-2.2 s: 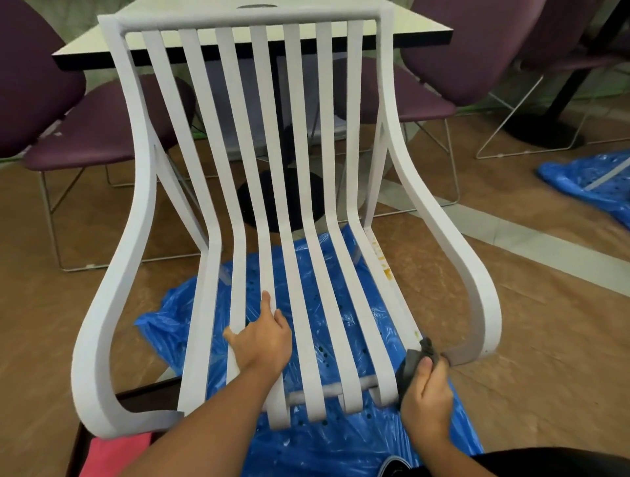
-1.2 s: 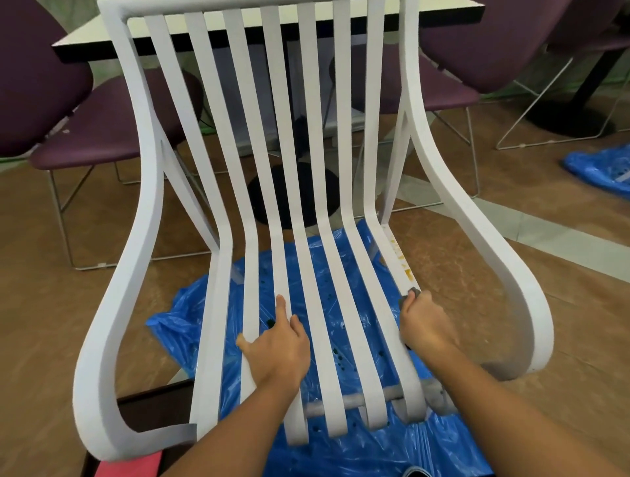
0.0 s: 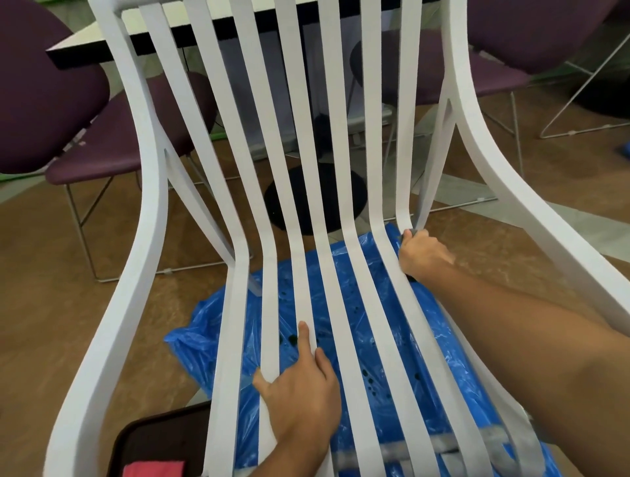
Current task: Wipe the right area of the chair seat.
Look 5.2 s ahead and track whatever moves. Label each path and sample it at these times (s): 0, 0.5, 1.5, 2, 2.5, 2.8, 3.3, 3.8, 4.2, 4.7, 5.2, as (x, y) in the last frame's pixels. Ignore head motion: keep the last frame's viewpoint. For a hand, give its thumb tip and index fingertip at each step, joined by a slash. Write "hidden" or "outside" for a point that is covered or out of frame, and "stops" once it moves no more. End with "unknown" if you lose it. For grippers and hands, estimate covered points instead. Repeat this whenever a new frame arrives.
grey cloth: (408, 234) (406, 225) (501, 404) (510, 362) (497, 329) (581, 275) outside (495, 362) (490, 367) (433, 267) (428, 260)
left hand: (315, 344)/(297, 315) (313, 346)/(295, 317) (311, 349)/(296, 321) (313, 349)/(296, 322) (319, 354)/(305, 330) (354, 351)/(343, 326) (464, 359)/(445, 339) (465, 358)/(447, 341) (463, 356)/(450, 342) (461, 355)/(451, 335) (435, 306)/(412, 268)
right hand: (409, 229)/(419, 243) (401, 227)/(410, 235) (519, 395)/(515, 424) (526, 364)/(512, 379) (498, 288)/(473, 265) (597, 272)/(587, 221) outside (473, 341)/(470, 341) (489, 368)/(481, 364) (436, 267)/(436, 272) (431, 262)/(435, 266)

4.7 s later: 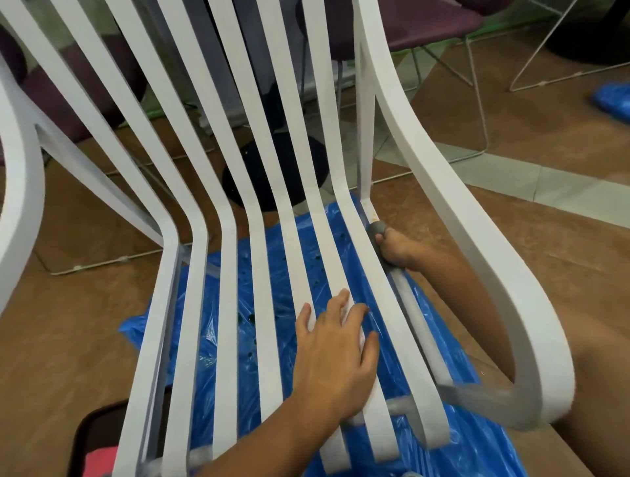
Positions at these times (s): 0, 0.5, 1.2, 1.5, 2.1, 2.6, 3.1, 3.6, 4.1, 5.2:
grey cloth: (376, 235) (374, 229) (366, 215) (382, 246) (425, 334) (385, 249) (367, 214) (381, 241) (423, 329) (374, 223)
left hand: (374, 327)/(371, 306) (357, 277)/(337, 239) (353, 276)/(337, 238) (352, 276)/(337, 239) (353, 279)/(336, 243) (358, 286)/(337, 241) (358, 283)/(337, 238) (354, 280)/(337, 241) stops
right hand: (377, 235)/(381, 240) (375, 230)/(382, 234) (365, 208)/(367, 220) (380, 242)/(377, 255) (409, 331)/(406, 329) (378, 243)/(378, 262) (364, 199)/(359, 216) (373, 235)/(375, 254) (407, 331)/(400, 334) (367, 223)/(365, 232)

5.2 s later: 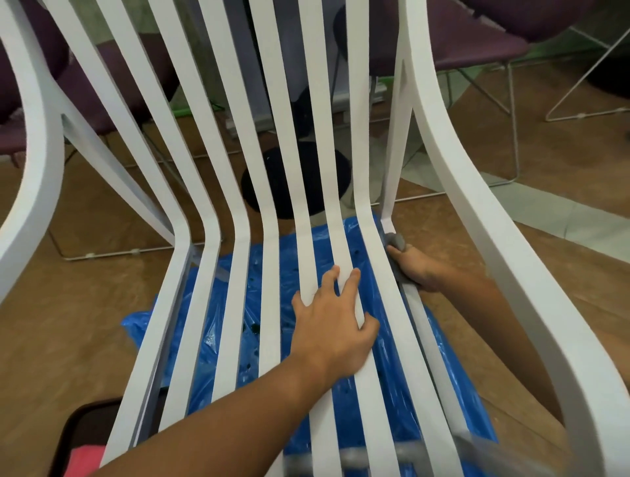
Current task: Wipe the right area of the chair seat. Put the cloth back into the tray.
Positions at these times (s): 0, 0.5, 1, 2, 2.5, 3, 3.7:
grey cloth: (395, 248) (433, 356) (503, 339) hidden outside outside outside
left hand: (370, 308)/(355, 264) (357, 320)/(346, 297) (317, 410)/(329, 387) unknown
right hand: (387, 247)/(383, 256) (417, 374)/(420, 368) (518, 320)/(513, 313) unknown

